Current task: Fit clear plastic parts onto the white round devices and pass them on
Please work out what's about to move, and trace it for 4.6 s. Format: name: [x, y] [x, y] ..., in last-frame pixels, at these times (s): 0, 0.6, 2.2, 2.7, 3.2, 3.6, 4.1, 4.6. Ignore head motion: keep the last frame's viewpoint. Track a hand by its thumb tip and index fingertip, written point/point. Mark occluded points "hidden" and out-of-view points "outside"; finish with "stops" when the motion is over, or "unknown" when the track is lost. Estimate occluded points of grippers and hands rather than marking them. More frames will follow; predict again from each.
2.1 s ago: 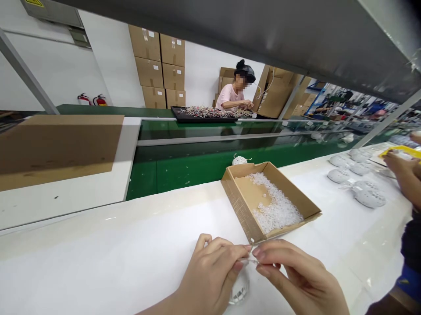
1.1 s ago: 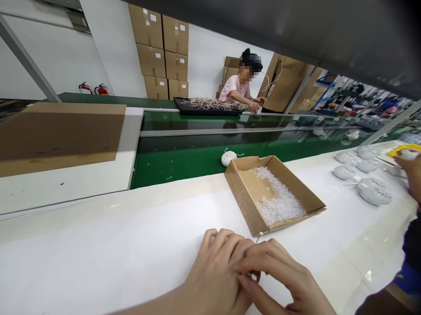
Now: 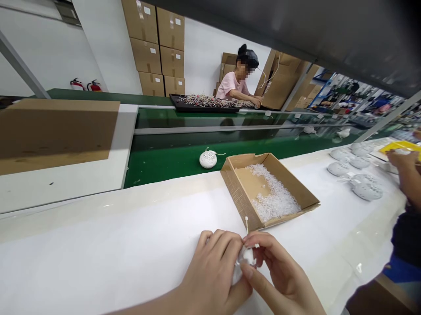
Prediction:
white round device: [208, 159] [208, 159] [208, 159] [179, 163] [205, 207] [244, 272] [251, 268] [253, 270]
small clear plastic part: hidden hidden hidden hidden hidden [271, 190] [267, 246] [267, 257]
left hand: [245, 268]/[249, 261] [238, 274]/[249, 263] [252, 288]/[241, 244] [185, 165]/[180, 160] unknown
right hand: [246, 260]/[244, 243] [247, 267]/[240, 255] [251, 287]/[251, 280] unknown

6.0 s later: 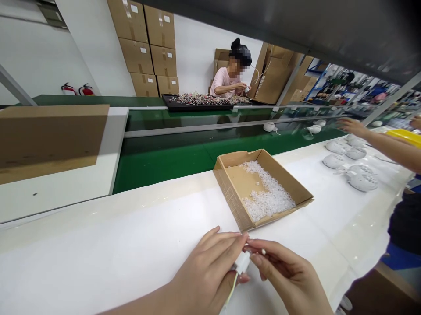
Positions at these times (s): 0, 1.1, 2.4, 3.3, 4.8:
white round device: [238, 264] [228, 255] [220, 247] [231, 257] hidden
white round device: [269, 127] [269, 127] [269, 127] [269, 127] [218, 127]
left hand: [232, 268]/[255, 238] [234, 258]/[246, 242] [229, 241]/[239, 247] [237, 266]/[243, 219] unknown
right hand: [252, 256]/[246, 246] [265, 186]/[264, 190] [238, 266]/[220, 268] [237, 253]/[228, 241] [218, 134]/[220, 131]

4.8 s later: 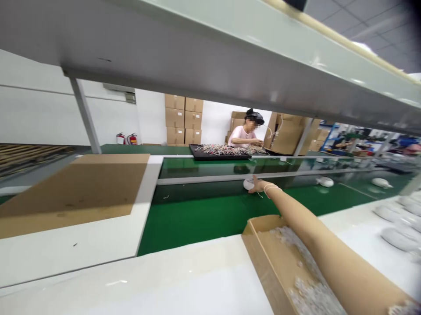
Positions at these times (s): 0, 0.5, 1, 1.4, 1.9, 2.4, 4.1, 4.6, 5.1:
white round device: [249, 184] outside outside outside outside outside outside outside outside
right hand: [246, 187]/[247, 183] [290, 314]/[262, 298] [309, 267]/[312, 272] [301, 265]/[307, 265] outside outside unknown

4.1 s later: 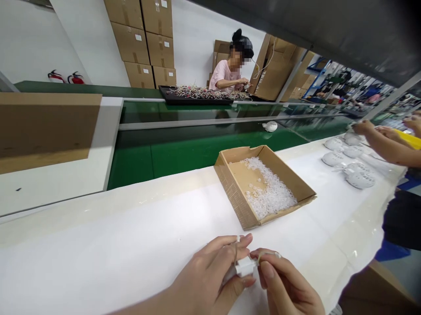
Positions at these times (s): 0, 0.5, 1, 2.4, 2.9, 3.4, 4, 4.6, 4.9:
white round device: [239, 269] [241, 270] [237, 263] [234, 263] [233, 262] [235, 258] [239, 260] stops
left hand: [249, 277]/[254, 254] [248, 279]/[254, 256] [248, 271]/[253, 257] [243, 261]/[261, 246] [243, 260]/[260, 243] [248, 261]/[252, 223] [251, 264]/[250, 218] [247, 268]/[244, 219] [252, 272]/[246, 224]

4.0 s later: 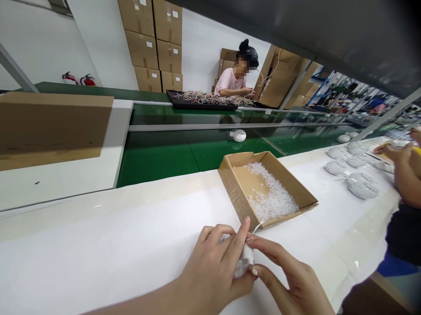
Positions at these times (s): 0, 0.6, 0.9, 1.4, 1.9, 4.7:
white round device: [239, 136] [239, 136] [239, 136] [239, 136] [218, 137] hidden
left hand: [253, 265]/[254, 220] [249, 270]/[248, 220] [254, 273]/[250, 224] [222, 208]/[225, 180] [225, 138]/[223, 131] [229, 287]/[235, 269]
right hand: [251, 266]/[248, 245] [248, 271]/[249, 240] [243, 272]/[246, 251] unknown

